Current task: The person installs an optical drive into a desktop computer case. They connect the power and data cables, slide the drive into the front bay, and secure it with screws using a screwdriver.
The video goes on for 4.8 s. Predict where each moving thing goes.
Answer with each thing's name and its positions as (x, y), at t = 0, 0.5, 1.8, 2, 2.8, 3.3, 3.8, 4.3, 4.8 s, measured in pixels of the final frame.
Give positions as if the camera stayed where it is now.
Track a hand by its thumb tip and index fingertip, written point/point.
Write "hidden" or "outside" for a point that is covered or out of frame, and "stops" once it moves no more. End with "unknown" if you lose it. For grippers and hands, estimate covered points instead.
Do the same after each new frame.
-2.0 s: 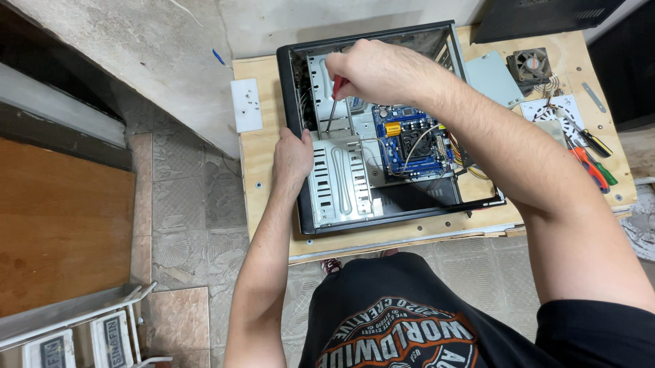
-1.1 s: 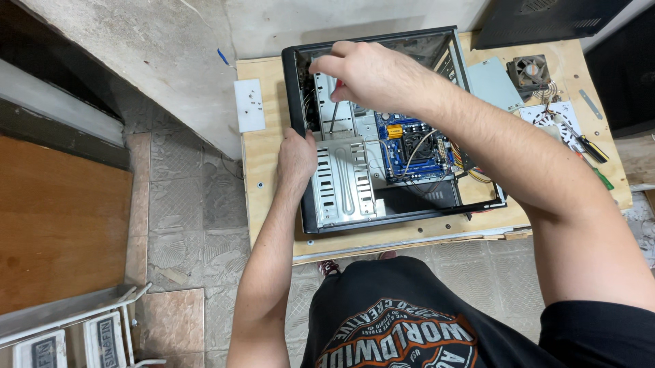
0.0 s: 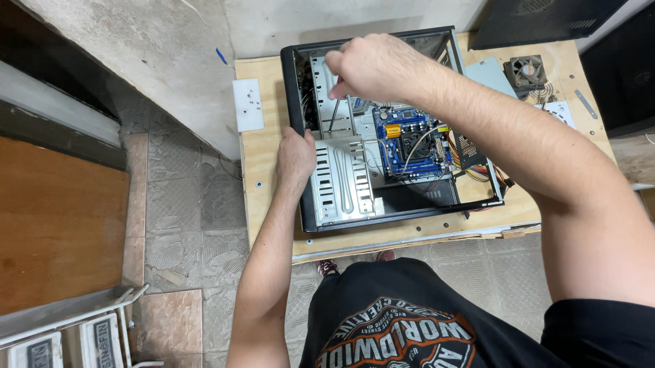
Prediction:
left hand: (305, 130)/(297, 140) (305, 130)/(298, 141) (305, 130)/(297, 141) (305, 130)/(297, 141) (305, 130)/(297, 140) (305, 130)/(297, 140) (305, 130)/(297, 140) (305, 128)/(297, 138) (334, 115)/(341, 108)
right hand: (328, 98)/(351, 72) (324, 95)/(360, 87) (333, 98)/(334, 73) (336, 99)/(346, 90) (330, 94)/(357, 68) (325, 92)/(348, 71) (338, 98)/(332, 78) (330, 89)/(340, 83) (360, 80)/(327, 88)

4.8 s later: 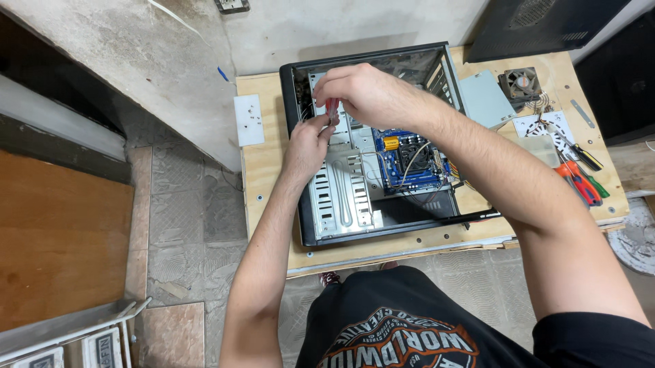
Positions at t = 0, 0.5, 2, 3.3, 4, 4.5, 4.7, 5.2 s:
red-handled screwdriver: (333, 114) (336, 91) (319, 99) (333, 93) (337, 102) (334, 100) stops
left hand: (331, 128)/(337, 122) (341, 122)/(328, 124) (332, 124)/(317, 129) (337, 121)/(328, 121) (347, 122)/(337, 120) stops
right hand: (353, 96)/(321, 105) (324, 93)/(324, 60) (318, 102)/(317, 75) (327, 97)/(328, 69) (351, 136)/(352, 129) (348, 141)/(349, 135) stops

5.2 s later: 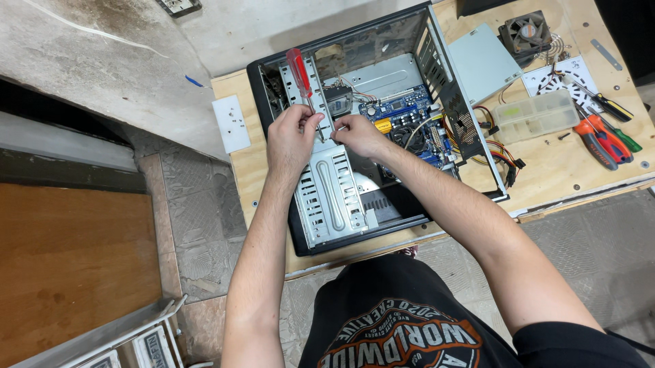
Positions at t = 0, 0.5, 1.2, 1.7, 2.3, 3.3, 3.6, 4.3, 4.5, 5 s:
red-handled screwdriver: (306, 92) (306, 90) (310, 89) (310, 92) (310, 92) (314, 98) (320, 102) (317, 109) (313, 114) (302, 127)
left hand: (322, 115)/(311, 116) (322, 113)/(312, 114) (323, 113)/(313, 113) (322, 113)/(312, 114) (321, 114)/(311, 114) (322, 118)/(316, 116) (320, 121)/(326, 119) (319, 128)/(320, 122) (318, 129)/(323, 125) (256, 130)/(262, 125)
right hand: (332, 133)/(331, 128) (332, 134)/(332, 129) (331, 136)/(330, 131) (329, 134)/(330, 130) (329, 134)/(333, 130) (329, 138)/(332, 131) (329, 137)/(329, 130) (297, 119)/(314, 94) (301, 119)/(290, 97) (303, 112)/(302, 105)

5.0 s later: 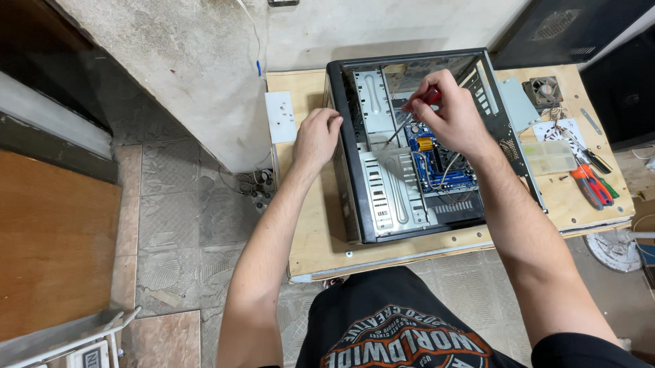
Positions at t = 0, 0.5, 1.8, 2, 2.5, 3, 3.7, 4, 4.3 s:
left hand: (337, 117)/(338, 116) (352, 143)/(339, 130) (354, 137)/(330, 117) (381, 127)/(380, 114) (395, 129)/(394, 129) (381, 133)/(394, 131) (396, 129)/(398, 130) stops
right hand: (415, 102)/(422, 94) (419, 105)/(426, 96) (410, 99)/(418, 67) (427, 102)/(411, 72) (424, 95)/(417, 81) (410, 97)/(424, 83) (419, 98)/(423, 87) (421, 102)/(422, 93) (415, 108)/(421, 82)

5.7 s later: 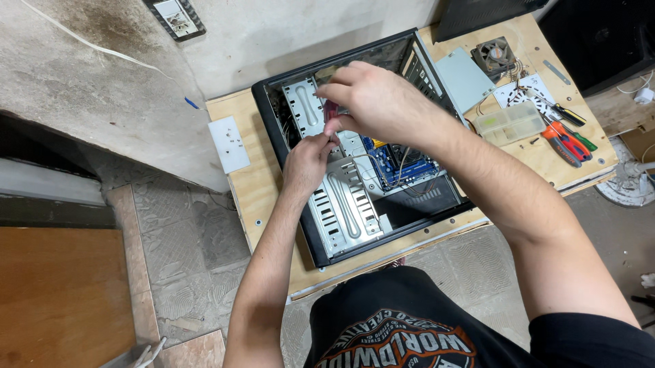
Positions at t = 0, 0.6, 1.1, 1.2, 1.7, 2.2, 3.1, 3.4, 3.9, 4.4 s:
left hand: (330, 145)/(334, 142) (334, 146)/(333, 140) (333, 144)/(335, 140) (330, 144)/(337, 135) (329, 144)/(335, 135) (337, 140)/(336, 134) (332, 142)/(338, 138) (333, 141)/(339, 138) (330, 140)/(337, 139) (331, 158)/(320, 156)
right hand: (326, 136)/(320, 92) (328, 120)/(347, 106) (323, 127)/(344, 103) (332, 119)/(323, 103) (335, 110)/(328, 101) (346, 111)/(340, 106) (343, 149)/(338, 137) (344, 149)/(338, 136) (337, 121)/(306, 94) (350, 123)/(343, 118)

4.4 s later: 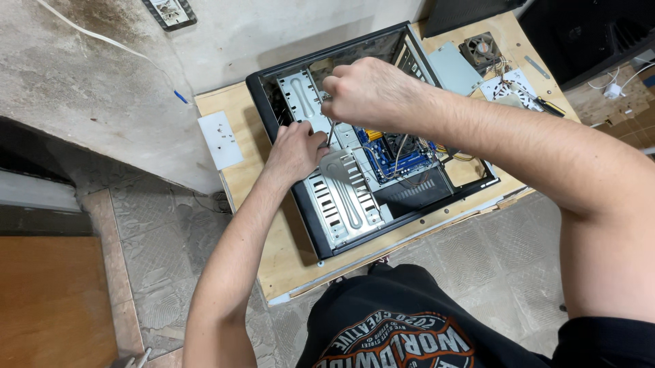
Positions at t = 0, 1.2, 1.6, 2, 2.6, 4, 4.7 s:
left hand: (329, 149)/(317, 148) (313, 146)/(324, 146) (313, 147)/(324, 149) (319, 154)/(324, 149) (322, 152)/(323, 151) (321, 149)/(326, 150) (318, 146)/(322, 151)
right hand: (351, 110)/(345, 105) (337, 124)/(343, 108) (358, 113)/(359, 109) (341, 117)/(352, 102) (338, 119)/(350, 115) (344, 122)/(352, 111) (332, 108)/(341, 113)

